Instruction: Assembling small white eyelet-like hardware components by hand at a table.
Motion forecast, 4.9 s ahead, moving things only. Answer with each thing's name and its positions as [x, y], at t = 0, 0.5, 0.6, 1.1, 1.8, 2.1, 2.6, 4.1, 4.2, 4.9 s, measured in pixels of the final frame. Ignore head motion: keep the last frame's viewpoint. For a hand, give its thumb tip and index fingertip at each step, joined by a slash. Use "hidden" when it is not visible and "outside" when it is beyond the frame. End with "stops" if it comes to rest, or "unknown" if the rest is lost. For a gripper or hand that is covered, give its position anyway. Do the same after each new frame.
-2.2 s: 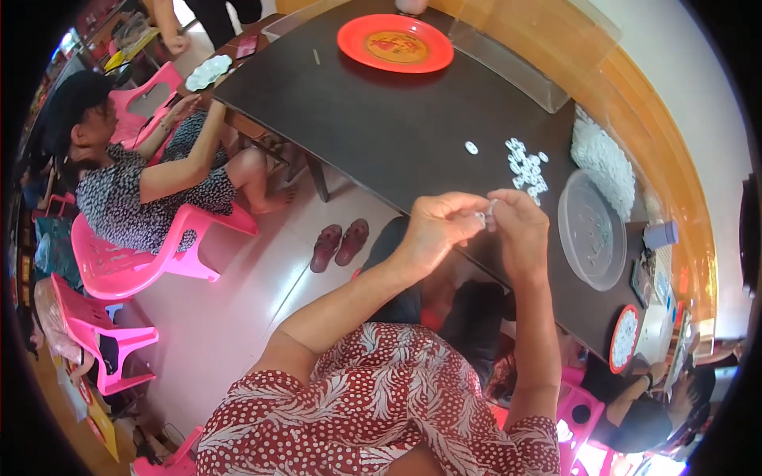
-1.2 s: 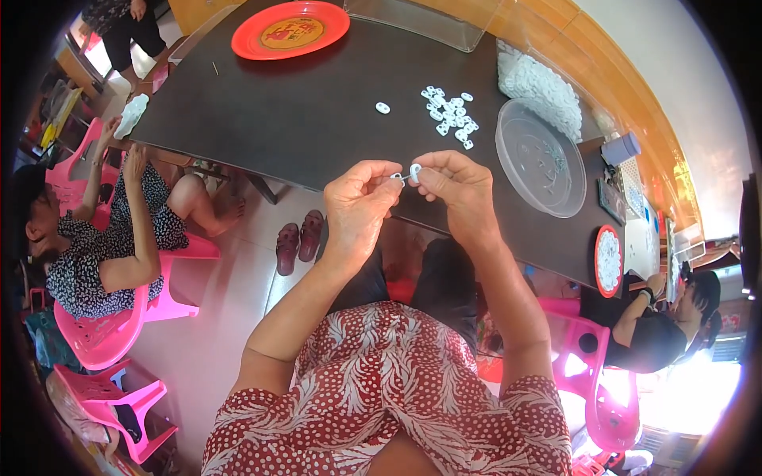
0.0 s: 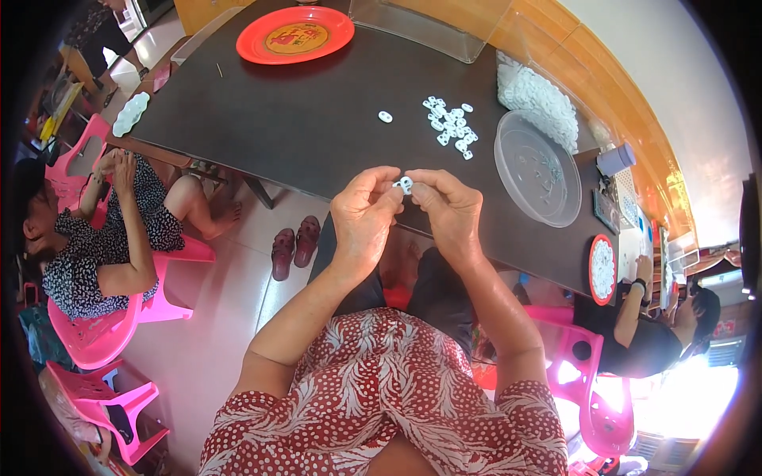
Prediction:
small white plastic insert: [399, 186] [405, 184] [406, 189] [409, 196] [404, 199] [399, 200] [401, 204] hidden hidden hidden
white oval plastic eyelet: [406, 183] [407, 183] [406, 186] [409, 190] [403, 194] [399, 196] [400, 199] [565, 112] [582, 106] hidden
left hand: [400, 190]/[400, 175] [402, 187]/[403, 174] [400, 185]/[402, 173] [400, 187]/[406, 176] [394, 198]/[400, 185] [387, 197]/[395, 186] [386, 201]/[396, 193] [383, 124]/[387, 93] [392, 128]/[389, 92] [471, 160]/[478, 121]
right hand: [415, 188]/[410, 179] [412, 195]/[410, 180] [408, 201]/[408, 181] [407, 206]/[415, 183] [403, 209]/[409, 186] [398, 213]/[405, 189] [396, 211]/[409, 192] [563, 116]/[567, 108] [577, 109]/[581, 103] [588, 96]/[592, 103]

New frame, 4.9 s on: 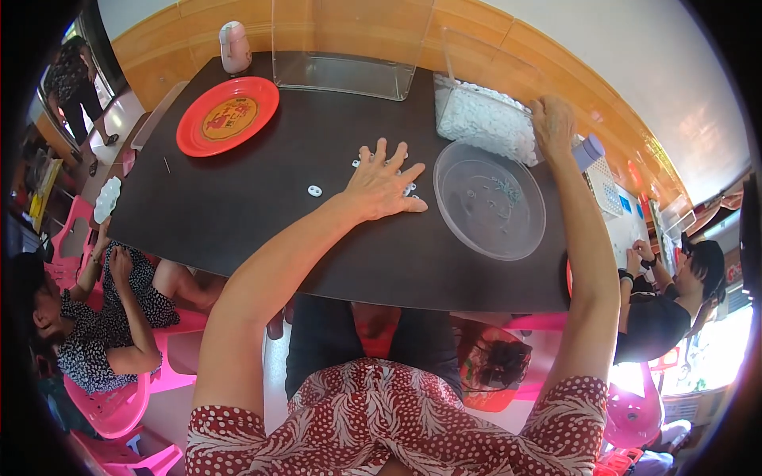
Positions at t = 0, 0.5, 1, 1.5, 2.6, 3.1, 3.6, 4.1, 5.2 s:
pile of white plastic pieces: [383, 170] [356, 184] [340, 182] [343, 186] [343, 183] [349, 194] stops
left hand: [419, 206]/[419, 163] [385, 212]/[391, 183] [387, 232]/[386, 202] [413, 222]/[409, 190] [379, 223]/[389, 215] [314, 199]/[324, 188] [344, 238]/[346, 232] [371, 252]/[377, 254] [383, 273]/[384, 267]
right hand: [535, 102]/[541, 107] [534, 120]/[538, 115] [511, 190]/[513, 181] [470, 243]/[470, 236] [456, 285]/[458, 278] unknown

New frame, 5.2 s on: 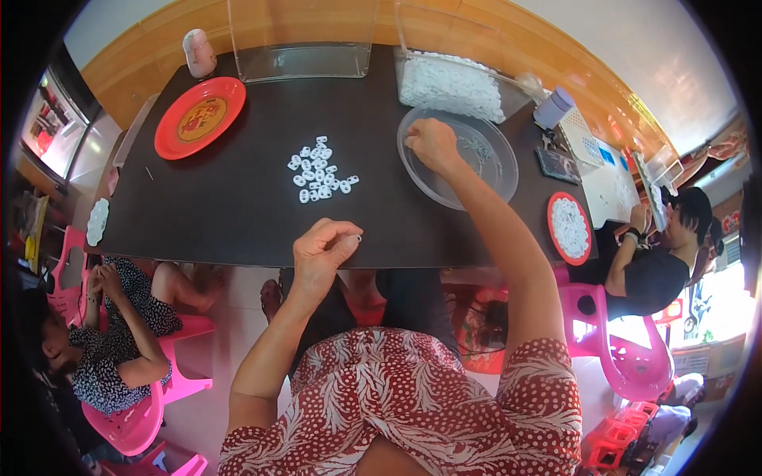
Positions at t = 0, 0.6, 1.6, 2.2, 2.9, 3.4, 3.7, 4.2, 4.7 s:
small white plastic insert: [358, 238] [356, 238] [341, 225] [338, 232] [328, 232] [321, 231] [308, 223] [309, 222] [306, 214]
small metal pin: hidden hidden [350, 227] [346, 233] [334, 234] [322, 226] [316, 222] [317, 222] [313, 212]
white oval plastic eyelet: [345, 187] [345, 187] [345, 187] [345, 187] [345, 187] [345, 187] [345, 187] [347, 183] [335, 209]
left hand: [357, 239]/[357, 233] [354, 239]/[355, 233] [340, 226]/[342, 219] [342, 235]/[343, 230] [330, 235]/[331, 229] [323, 233]/[325, 227] [306, 224]/[310, 220] [306, 223]/[310, 219] [304, 215]/[306, 211]
right hand: [412, 139]/[411, 133] [415, 137]/[416, 136] [362, 226]/[357, 221] [354, 233]/[352, 232] [343, 233]/[342, 233] [338, 234]/[339, 233] [363, 187]/[365, 186] [350, 187]/[361, 184] [343, 208]/[341, 202]

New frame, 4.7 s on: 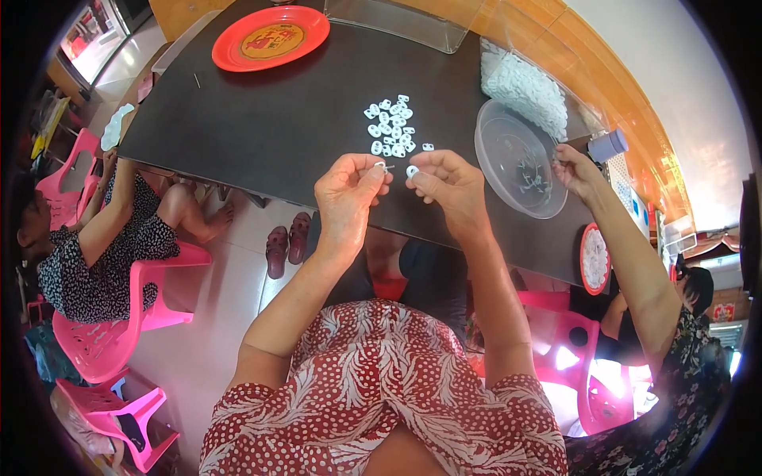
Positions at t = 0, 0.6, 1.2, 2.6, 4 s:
small white plastic insert: [381, 167] [388, 168] [384, 174] [383, 184] [389, 189]
small metal pin: [389, 167] [397, 172] [392, 174] [391, 184] hidden
white oval plastic eyelet: [412, 171] [408, 181] [407, 178] [398, 179] [390, 185]
left hand: [380, 167]/[382, 164] [387, 169]/[389, 166] [384, 177]/[387, 164] [385, 190]/[389, 176] [380, 185]/[383, 175]
right hand: [419, 173]/[416, 167] [409, 190]/[408, 174] [419, 177]/[412, 170] [407, 178]/[403, 169] [390, 203]/[396, 181]

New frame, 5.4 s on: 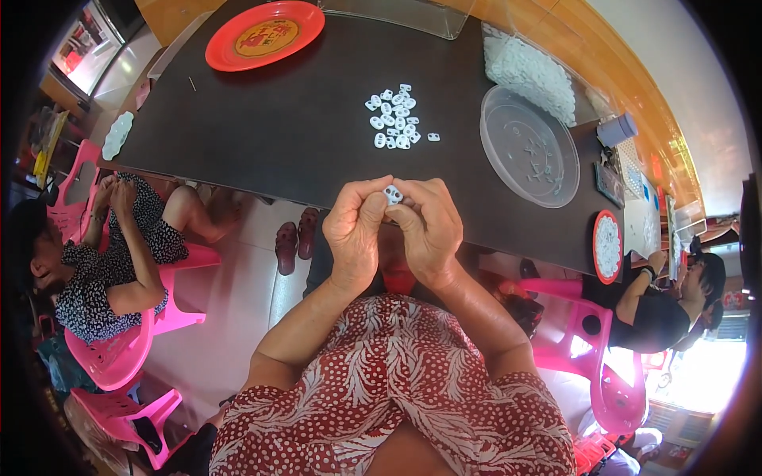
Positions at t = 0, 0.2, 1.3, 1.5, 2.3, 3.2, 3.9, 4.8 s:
white oval plastic eyelet: [393, 194] [393, 195] [563, 69] [577, 60] hidden hidden hidden hidden
small white plastic insert: [433, 137] [433, 137] [433, 137] [433, 137] hidden [399, 169] [404, 165] [395, 178]
left hand: [382, 197]/[391, 182] [382, 200]/[390, 186] [376, 139]/[386, 131] [413, 137]/[426, 131] [431, 141]/[439, 139] [395, 163]/[399, 161] [397, 164]/[398, 159] [390, 177]/[394, 173]
right hand: [390, 208]/[401, 183] [391, 208]/[401, 185] [554, 100]/[556, 87] [578, 61]/[578, 54] [548, 80]/[544, 74] [506, 119]/[510, 122] [426, 169]/[428, 163] unknown

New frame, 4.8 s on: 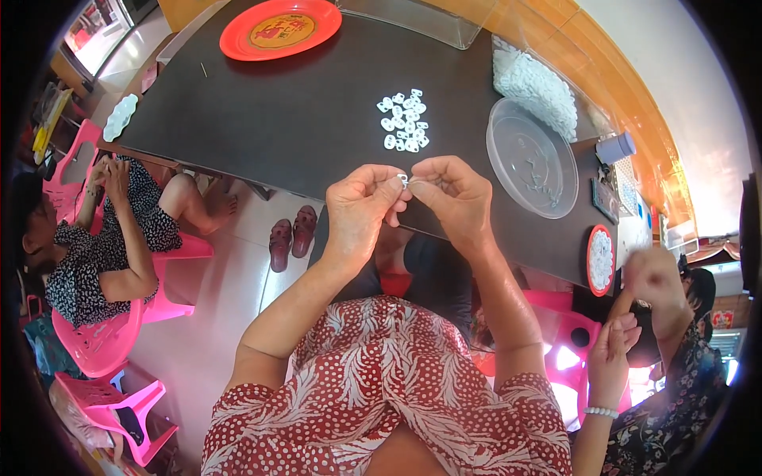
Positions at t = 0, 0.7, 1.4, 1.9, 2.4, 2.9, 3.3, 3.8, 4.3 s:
small white plastic insert: [404, 180] [398, 183] [394, 181] [381, 175] [368, 168] [381, 172] [382, 174] [378, 178] [388, 182]
small metal pin: hidden [403, 186] hidden hidden [378, 170] [389, 174] [391, 174] [386, 179] hidden
white oval plastic eyelet: [389, 142] [389, 142] [389, 142] [389, 142] [388, 148] [402, 165] [400, 169] [391, 172] [390, 177]

